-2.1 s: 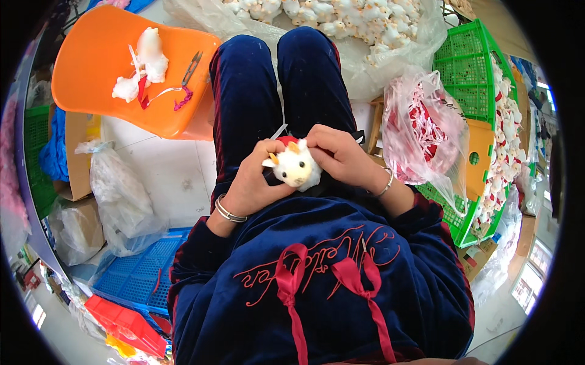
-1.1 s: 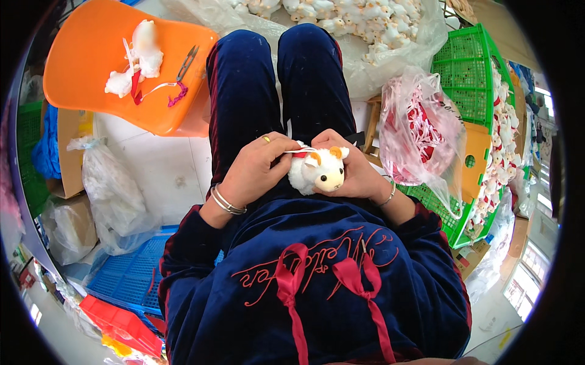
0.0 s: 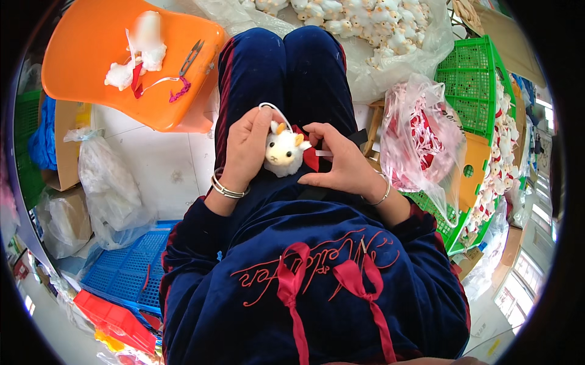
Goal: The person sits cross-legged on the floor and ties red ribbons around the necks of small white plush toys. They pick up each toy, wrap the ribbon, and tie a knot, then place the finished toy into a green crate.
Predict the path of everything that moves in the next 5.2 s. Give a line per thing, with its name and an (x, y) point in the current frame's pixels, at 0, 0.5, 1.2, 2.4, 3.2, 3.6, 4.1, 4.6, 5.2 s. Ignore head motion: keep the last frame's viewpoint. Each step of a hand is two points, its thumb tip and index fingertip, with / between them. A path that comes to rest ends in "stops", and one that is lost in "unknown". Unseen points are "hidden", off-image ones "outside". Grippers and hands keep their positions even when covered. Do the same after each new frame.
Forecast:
small white plush goat: (285, 151) (294, 166) (278, 165) (292, 143) (300, 147) (295, 149) (277, 140) stops
red cape with pale ribbon ties: (310, 155) (305, 96) (278, 137) (314, 138) (277, 152) (275, 152) (254, 140) (254, 135) (256, 139)
left hand: (266, 109)/(283, 125) (273, 140)/(282, 150) (278, 113)/(285, 79) (286, 158)/(283, 133) (303, 167)/(291, 141) (298, 164)/(286, 145) (273, 143)/(275, 133) (272, 144)/(264, 145) (272, 144)/(263, 144)
right hand: (302, 178)/(305, 133) (318, 138)/(312, 130) (273, 180)/(278, 143) (302, 156)/(312, 140) (314, 147)/(312, 141) (314, 149)/(313, 144) (302, 147)/(307, 143) (295, 140)/(299, 137) (295, 137)/(300, 137)

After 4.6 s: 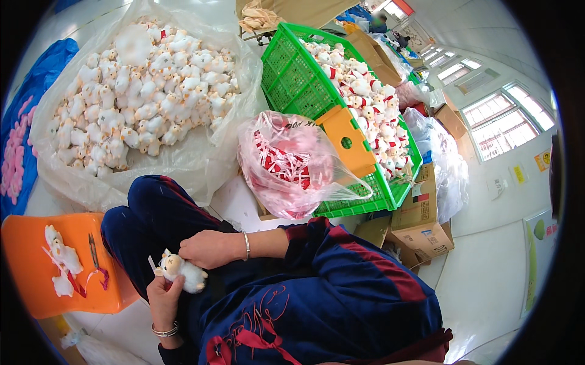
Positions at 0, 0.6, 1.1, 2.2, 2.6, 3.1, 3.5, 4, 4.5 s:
small white plush goat: (181, 271) (179, 270) (177, 262) (182, 260) (185, 254) (189, 255) (186, 258) stops
red cape with pale ribbon ties: (165, 280) (168, 282) (170, 275) (174, 271) (181, 264) (183, 266) (179, 270) (191, 260) (183, 261)
left hand: (180, 277)/(178, 281) (181, 277)/(177, 281) (176, 271)/(173, 274) (183, 266)/(173, 272) (193, 261)/(180, 260) (200, 261)/(181, 266) (190, 266)/(179, 269) (189, 267)/(180, 272) (184, 266)/(181, 265)

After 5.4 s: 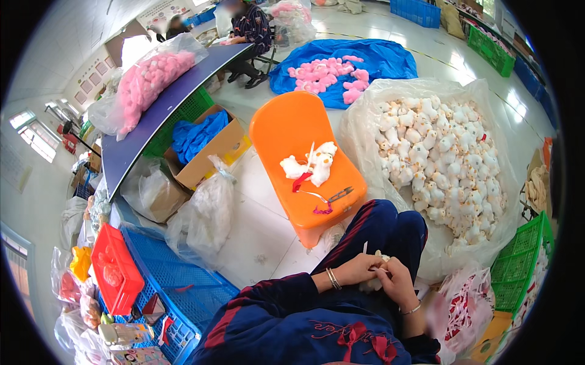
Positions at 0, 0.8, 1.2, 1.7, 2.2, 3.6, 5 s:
left hand: (378, 273)/(382, 269) (381, 274)/(380, 271) (372, 266)/(370, 263) (359, 254)/(355, 257) (368, 276)/(372, 266) (377, 269)/(372, 267) (378, 268)/(380, 263)
right hand: (378, 271)/(380, 271) (378, 269)/(374, 265) (389, 261)/(384, 267) (388, 263)/(384, 272) (387, 260)/(377, 267) (378, 272)/(378, 274) (384, 268)/(375, 265)

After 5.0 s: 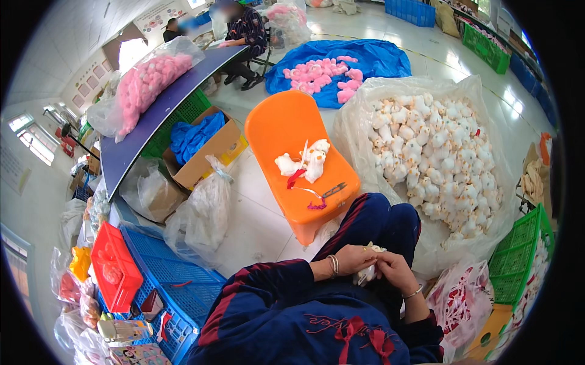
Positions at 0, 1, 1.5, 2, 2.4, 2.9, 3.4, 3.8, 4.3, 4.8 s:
red cape with pale ribbon ties: hidden (383, 262) (380, 266) (376, 270) (374, 268) (364, 267) (362, 266) (369, 269) (366, 265) (364, 266)
left hand: (373, 262)/(374, 257) (375, 265)/(376, 261) (376, 266)/(375, 262) (369, 268)/(362, 266) (368, 264)/(358, 265) (344, 268)/(339, 269) (353, 252)/(353, 260) (360, 265)/(354, 269) (358, 274)/(359, 270) (363, 268)/(353, 271)
right hand: (379, 262)/(369, 259) (411, 251)/(415, 251) (382, 260)/(386, 260) (379, 266)/(386, 268) (376, 265)/(383, 270) (374, 263)/(379, 267) (372, 264)/(377, 270) stops

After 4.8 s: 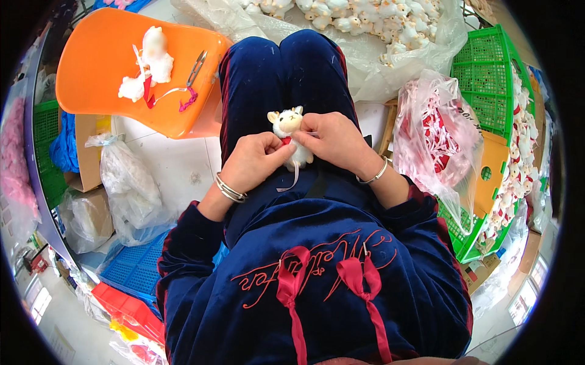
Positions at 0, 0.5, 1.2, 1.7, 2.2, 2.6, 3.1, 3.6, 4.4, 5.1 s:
small white plush goat: (292, 137) (291, 136) (292, 134) (291, 134) (291, 135) (291, 134) (292, 134) (295, 135) (299, 134) (304, 136)
red cape with pale ribbon ties: (287, 141) (285, 139) (299, 136) (301, 137) (301, 144) (299, 140) (303, 135) (301, 134) (308, 134) (314, 141)
left hand: (287, 145)/(279, 153) (278, 149)/(271, 148) (293, 139)/(290, 132) (294, 144)/(292, 148) (297, 145)/(295, 151) (297, 152)/(297, 151) (293, 141)/(293, 138) (297, 137)/(298, 131) (297, 142)/(297, 139) (303, 142)/(301, 140)
right hand: (297, 136)/(306, 136) (302, 133)/(306, 130) (297, 140)/(296, 133) (296, 141)/(299, 131) (297, 143)/(298, 135) (300, 140)/(300, 133) (302, 142)/(300, 133) (303, 132)/(304, 132) (317, 127)/(323, 129) (343, 171)/(347, 171)

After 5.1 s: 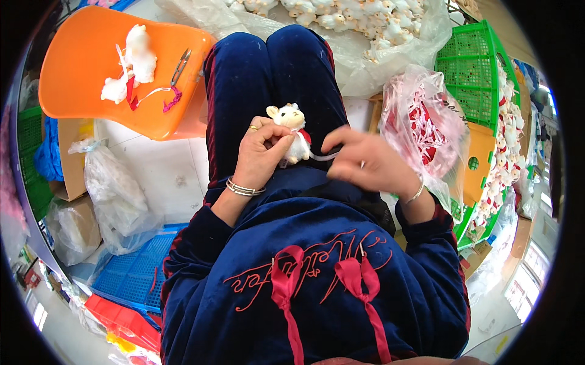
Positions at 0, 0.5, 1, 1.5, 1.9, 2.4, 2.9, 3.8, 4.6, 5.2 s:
right hand: (334, 165)/(338, 165) (318, 125)/(317, 118) (309, 145)/(306, 142) (302, 130)/(299, 130) (299, 127)/(299, 127) (300, 133)/(298, 128) (299, 142)/(299, 137) (304, 125)/(301, 122) (297, 124)/(297, 123) (299, 123)/(298, 122)

